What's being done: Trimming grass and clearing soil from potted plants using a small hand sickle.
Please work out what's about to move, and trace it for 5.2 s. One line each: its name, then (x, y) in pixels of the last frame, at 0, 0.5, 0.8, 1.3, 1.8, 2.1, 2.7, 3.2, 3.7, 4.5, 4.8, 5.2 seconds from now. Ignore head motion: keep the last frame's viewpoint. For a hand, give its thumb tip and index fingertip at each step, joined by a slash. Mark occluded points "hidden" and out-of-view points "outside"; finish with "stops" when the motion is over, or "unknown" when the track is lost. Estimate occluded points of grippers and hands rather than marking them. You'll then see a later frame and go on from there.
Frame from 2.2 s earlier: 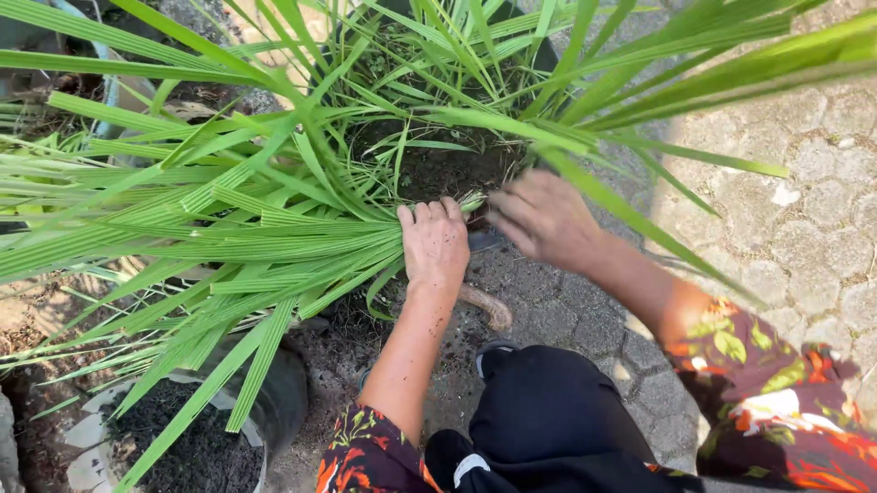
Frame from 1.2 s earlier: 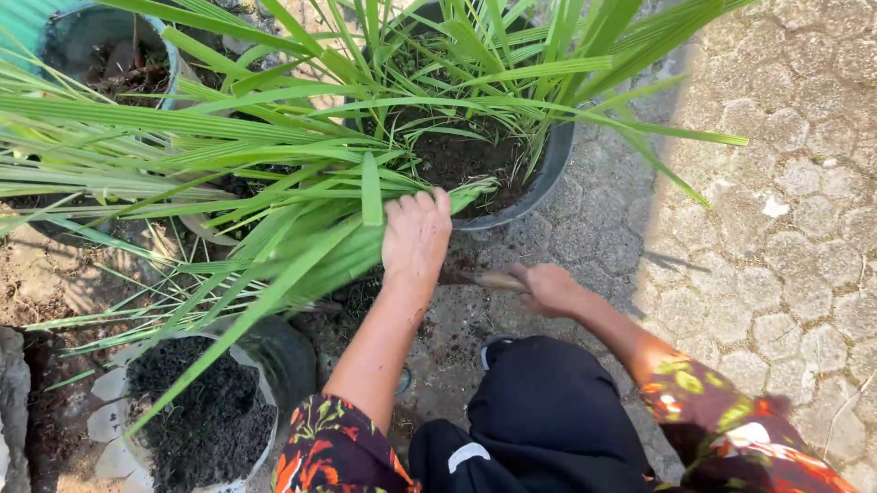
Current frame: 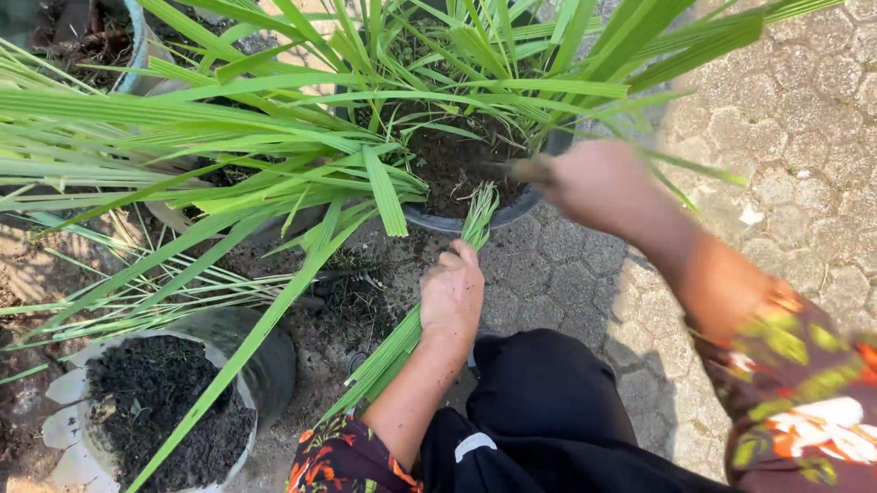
small hand sickle with wooden handle: (513, 170) (517, 167) (506, 166) (512, 169) (513, 175) (495, 167) (527, 172) (501, 166) (478, 133) (492, 109) (492, 104) (465, 138)
bunch of cut green grass leaves: (411, 331) (406, 335) (406, 333) (403, 335) (402, 339) (400, 328) (400, 321) (397, 324) (496, 325) (463, 353) (454, 363) (397, 334)
left hand: (454, 270)/(448, 244) (454, 273)/(447, 245) (453, 271)/(446, 246) (451, 273)/(444, 245) (452, 274)/(446, 248) (451, 268)/(444, 241) (452, 268)/(446, 239) (455, 269)/(444, 245) (511, 246)/(510, 257) (501, 259)/(492, 258) (504, 256)/(491, 253) (471, 234)/(471, 242)
right hand: (558, 188)/(560, 168) (569, 180)/(562, 154) (558, 187)/(537, 158) (582, 188)/(578, 169) (555, 201)/(550, 175) (574, 183)/(563, 168) (579, 171)/(574, 168) (546, 185)/(550, 161) (499, 178)/(490, 145) (504, 140)/(504, 133) (503, 133)/(514, 124) (465, 156)/(478, 140)

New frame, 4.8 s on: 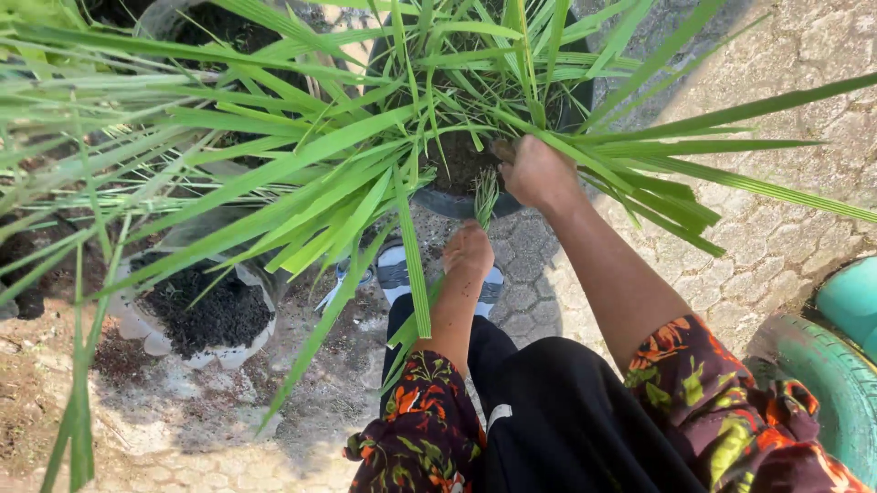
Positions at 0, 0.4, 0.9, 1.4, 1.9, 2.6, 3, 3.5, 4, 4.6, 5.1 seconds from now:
small hand sickle with wooden handle: (502, 149) (472, 176) (475, 180) (532, 192) (529, 200) (547, 198) (525, 211) (499, 198) (498, 189) (509, 164) (511, 159)
bunch of cut green grass leaves: (422, 312) (385, 290) (398, 315) (373, 284) (371, 301) (449, 228) (437, 235) (442, 239) (445, 233) stops
left hand: (477, 240)/(468, 229) (455, 222)/(454, 221) (462, 229)/(460, 226) (456, 215)/(453, 219) (463, 220)/(454, 223) (468, 219)/(454, 226) (457, 224)/(443, 231) (462, 227)/(448, 234) stops
right hand: (504, 169)/(516, 157) (467, 182)/(482, 164) (496, 225)/(484, 174) (542, 224)/(554, 204) (531, 231)/(540, 218) (554, 223)/(559, 237) (525, 247)/(536, 227) (493, 231)/(508, 213) (494, 219)/(509, 196) (515, 179)/(525, 155) (517, 170)/(531, 161)

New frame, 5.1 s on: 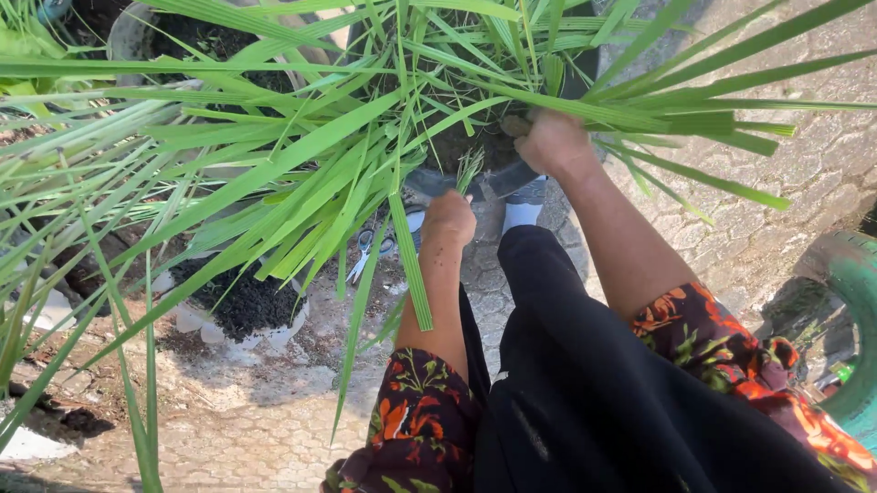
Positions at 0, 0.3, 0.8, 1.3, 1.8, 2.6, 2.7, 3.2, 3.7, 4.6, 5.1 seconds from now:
small hand sickle with wooden handle: (511, 125) (509, 129) (504, 131) (540, 200) (471, 203) (464, 201) (474, 197) (531, 197) (512, 181) (509, 165) (513, 190)
bunch of cut green grass leaves: (452, 210) (454, 212) (448, 208) (345, 212) (346, 199) (322, 198) (328, 187) (346, 218) (368, 228) (381, 241) (460, 298)
left hand: (467, 201)/(458, 209) (470, 202)/(459, 210) (462, 199)/(451, 206) (438, 170)/(435, 170) (441, 169)/(438, 164) (435, 158)/(430, 158) (431, 161)/(429, 158) (429, 178)/(427, 180) (453, 170)/(449, 164) (454, 174)/(449, 171) (489, 179)/(466, 176)
right hand: (518, 137)/(533, 123) (511, 132)/(525, 130) (520, 146)/(514, 132) (563, 235)/(533, 193) (480, 239)/(476, 198) (468, 245)/(471, 210) (489, 243)/(487, 202) (549, 216)/(539, 219) (517, 193)/(516, 189) (510, 177)/(500, 175) (545, 229)/(550, 199)

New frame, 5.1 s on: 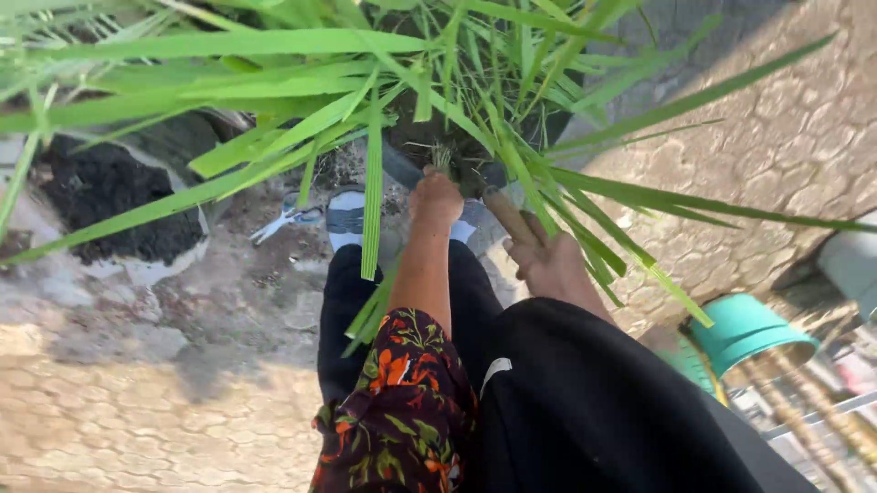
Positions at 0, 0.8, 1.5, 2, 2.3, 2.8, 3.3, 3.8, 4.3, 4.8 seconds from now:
small hand sickle with wooden handle: (491, 199) (420, 106) (438, 92) (396, 128) (420, 119) (410, 116) (400, 113) (412, 111) (392, 139) (393, 163)
bunch of cut green grass leaves: (384, 290) (534, 251) (597, 128) (613, 117) (597, 126) (571, 113) (579, 153) (576, 164) (577, 147) (574, 133)
left hand: (452, 186)/(430, 175) (504, 167)/(501, 168) (504, 94)/(507, 99) (498, 104)/(491, 111) (487, 109)/(485, 108) (472, 98)/(478, 106) (485, 102)/(485, 103) (477, 109)/(480, 107) (483, 94)/(482, 100) (483, 88)/(483, 92)
right hand: (509, 243)/(518, 218) (435, 111)/(451, 94) (470, 95)/(455, 73) (425, 120)/(409, 98) (447, 121)/(436, 101) (417, 137)/(414, 126) (440, 89)/(403, 84) (453, 91)/(414, 84) (405, 106)/(401, 92) (396, 130)/(391, 134)

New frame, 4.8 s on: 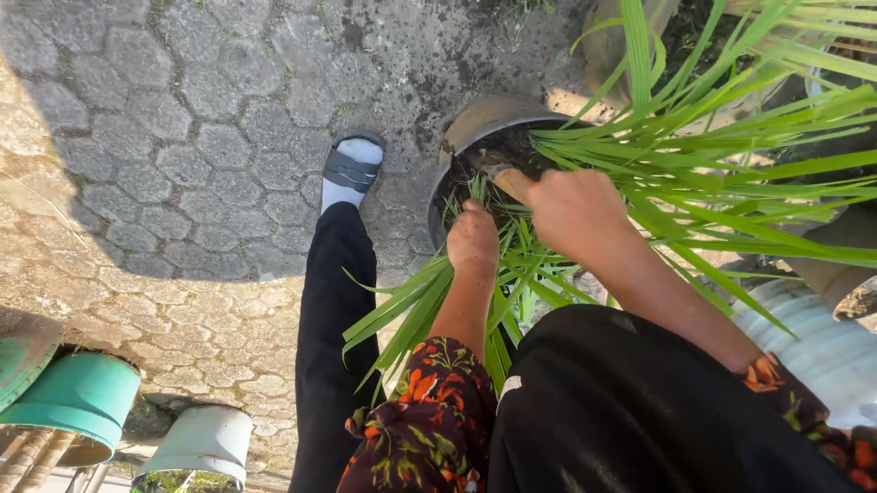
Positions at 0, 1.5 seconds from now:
small hand sickle with wooden handle: (497, 173) (529, 193)
bunch of cut green grass leaves: (432, 290) (443, 277)
right hand: (548, 211)/(533, 191) (563, 223)/(534, 190)

